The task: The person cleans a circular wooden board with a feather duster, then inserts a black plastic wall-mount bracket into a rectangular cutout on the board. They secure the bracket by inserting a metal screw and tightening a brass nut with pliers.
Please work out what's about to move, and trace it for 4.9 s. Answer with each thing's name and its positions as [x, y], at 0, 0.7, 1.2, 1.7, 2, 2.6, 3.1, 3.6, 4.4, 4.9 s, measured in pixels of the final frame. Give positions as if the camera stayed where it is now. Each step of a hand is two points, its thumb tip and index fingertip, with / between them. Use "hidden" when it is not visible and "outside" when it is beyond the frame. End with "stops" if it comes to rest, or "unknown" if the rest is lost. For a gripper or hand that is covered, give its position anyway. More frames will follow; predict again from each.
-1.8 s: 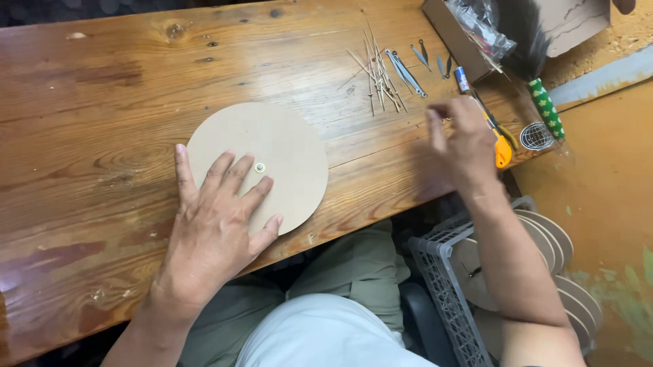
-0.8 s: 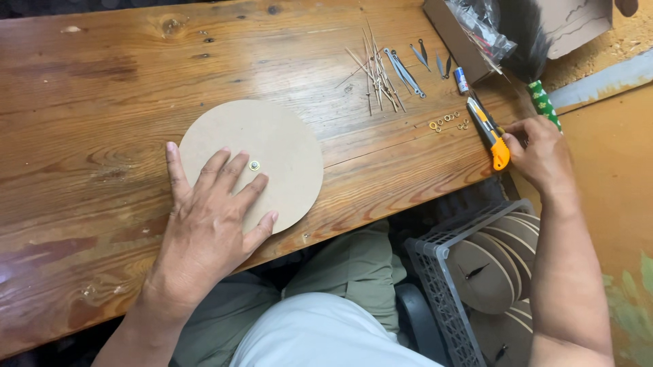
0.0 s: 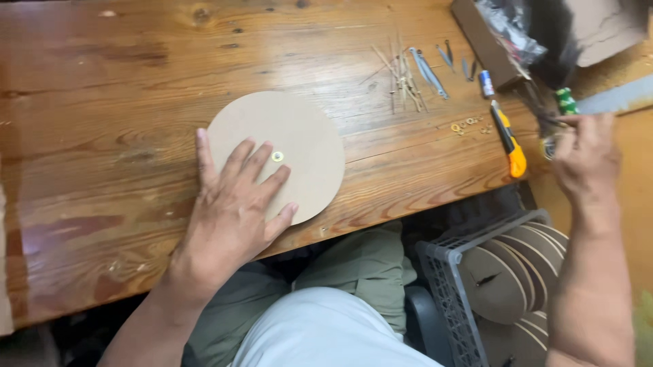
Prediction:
needle-nose pliers: [545, 117] [405, 159] [374, 164] [363, 162] [327, 166] [315, 167] stops
left hand: [295, 206]/[287, 171] [296, 207]/[284, 170] [297, 208]/[284, 169] [297, 208]/[284, 170] [299, 207]/[285, 169] [300, 208]/[288, 168] [300, 210]/[289, 170] [299, 208]/[298, 161] stops
right hand: [572, 131]/[563, 123] [413, 173]/[395, 160] [383, 170]/[372, 149] [372, 167]/[393, 173] [345, 175]/[363, 171] [331, 176]/[350, 173] [329, 176]/[346, 174] [329, 176]/[346, 172] [330, 174]/[344, 171] [328, 175]/[334, 151]

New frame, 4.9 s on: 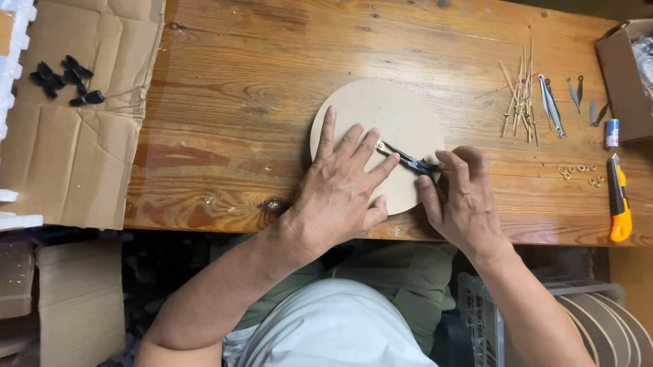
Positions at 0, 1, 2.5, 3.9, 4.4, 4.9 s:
circular wooden board: [377, 147] [378, 146] [383, 145] [391, 140] stops
left hand: [386, 202]/[397, 156] [370, 221]/[351, 125] [376, 213]/[336, 139] [377, 205]/[348, 148] [386, 220]/[363, 160] [385, 214]/[353, 159]
right hand: [423, 179]/[438, 157] [423, 174]/[428, 159] [426, 175]/[431, 162] [433, 170]/[438, 156] stops

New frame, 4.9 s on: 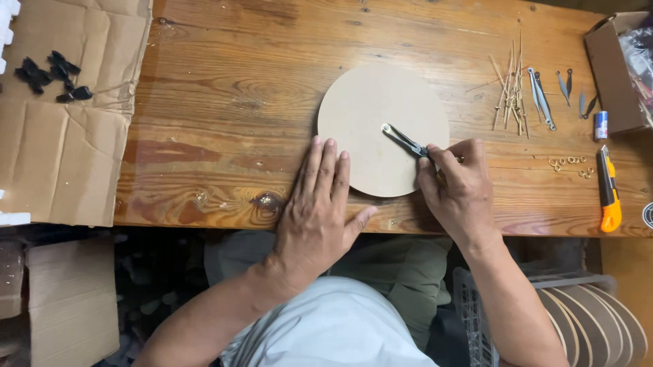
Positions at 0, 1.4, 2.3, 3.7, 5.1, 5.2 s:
left hand: [378, 208]/[346, 153] [362, 196]/[331, 103] [383, 198]/[327, 128] [384, 195]/[332, 137] [382, 196]/[337, 141] [382, 195]/[336, 141]
right hand: [425, 162]/[430, 149] [424, 159]/[429, 146] [423, 161]/[430, 149] [422, 163]/[442, 178] [422, 164]/[437, 180] [422, 165]/[437, 181]

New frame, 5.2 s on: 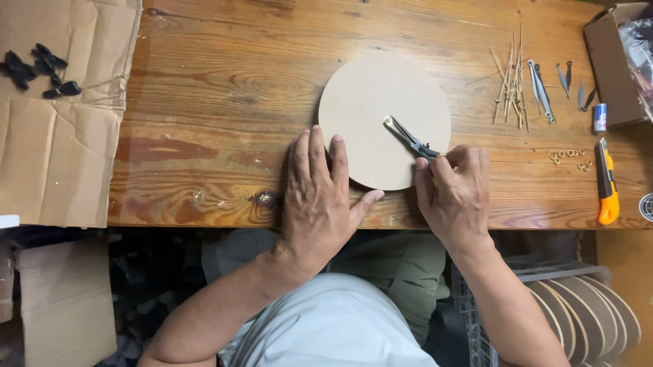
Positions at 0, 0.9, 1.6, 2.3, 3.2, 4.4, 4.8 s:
needle-nose pliers: [424, 151] [425, 151] [425, 147] [417, 143] stops
left hand: [383, 191]/[335, 137] [425, 206]/[409, 123] [411, 196]/[404, 123] [410, 195]/[403, 122] [378, 195]/[327, 98] [375, 194]/[335, 96] [395, 190]/[340, 116]
right hand: [423, 160]/[438, 177] [426, 158]/[441, 174] [423, 156]/[441, 167] [422, 155]/[415, 131] stops

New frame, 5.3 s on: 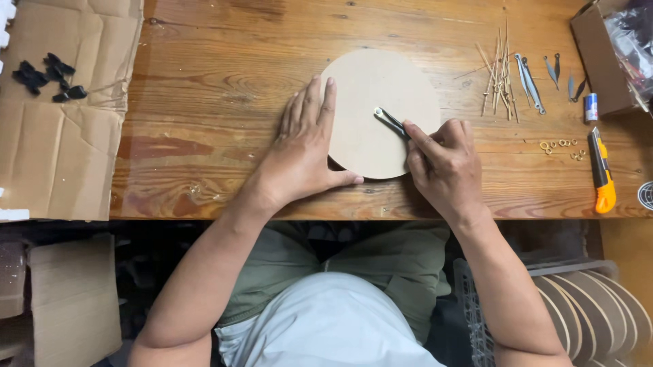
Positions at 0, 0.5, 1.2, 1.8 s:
needle-nose pliers: [405, 131] [406, 132] [419, 129] [590, 137]
left hand: [363, 182]/[333, 82] [388, 185]/[328, 103] [380, 189]/[367, 105] [370, 184]/[377, 122]
right hand: [413, 141]/[405, 123] [415, 140]/[405, 123] [419, 134]/[444, 147] [592, 150]/[600, 173]

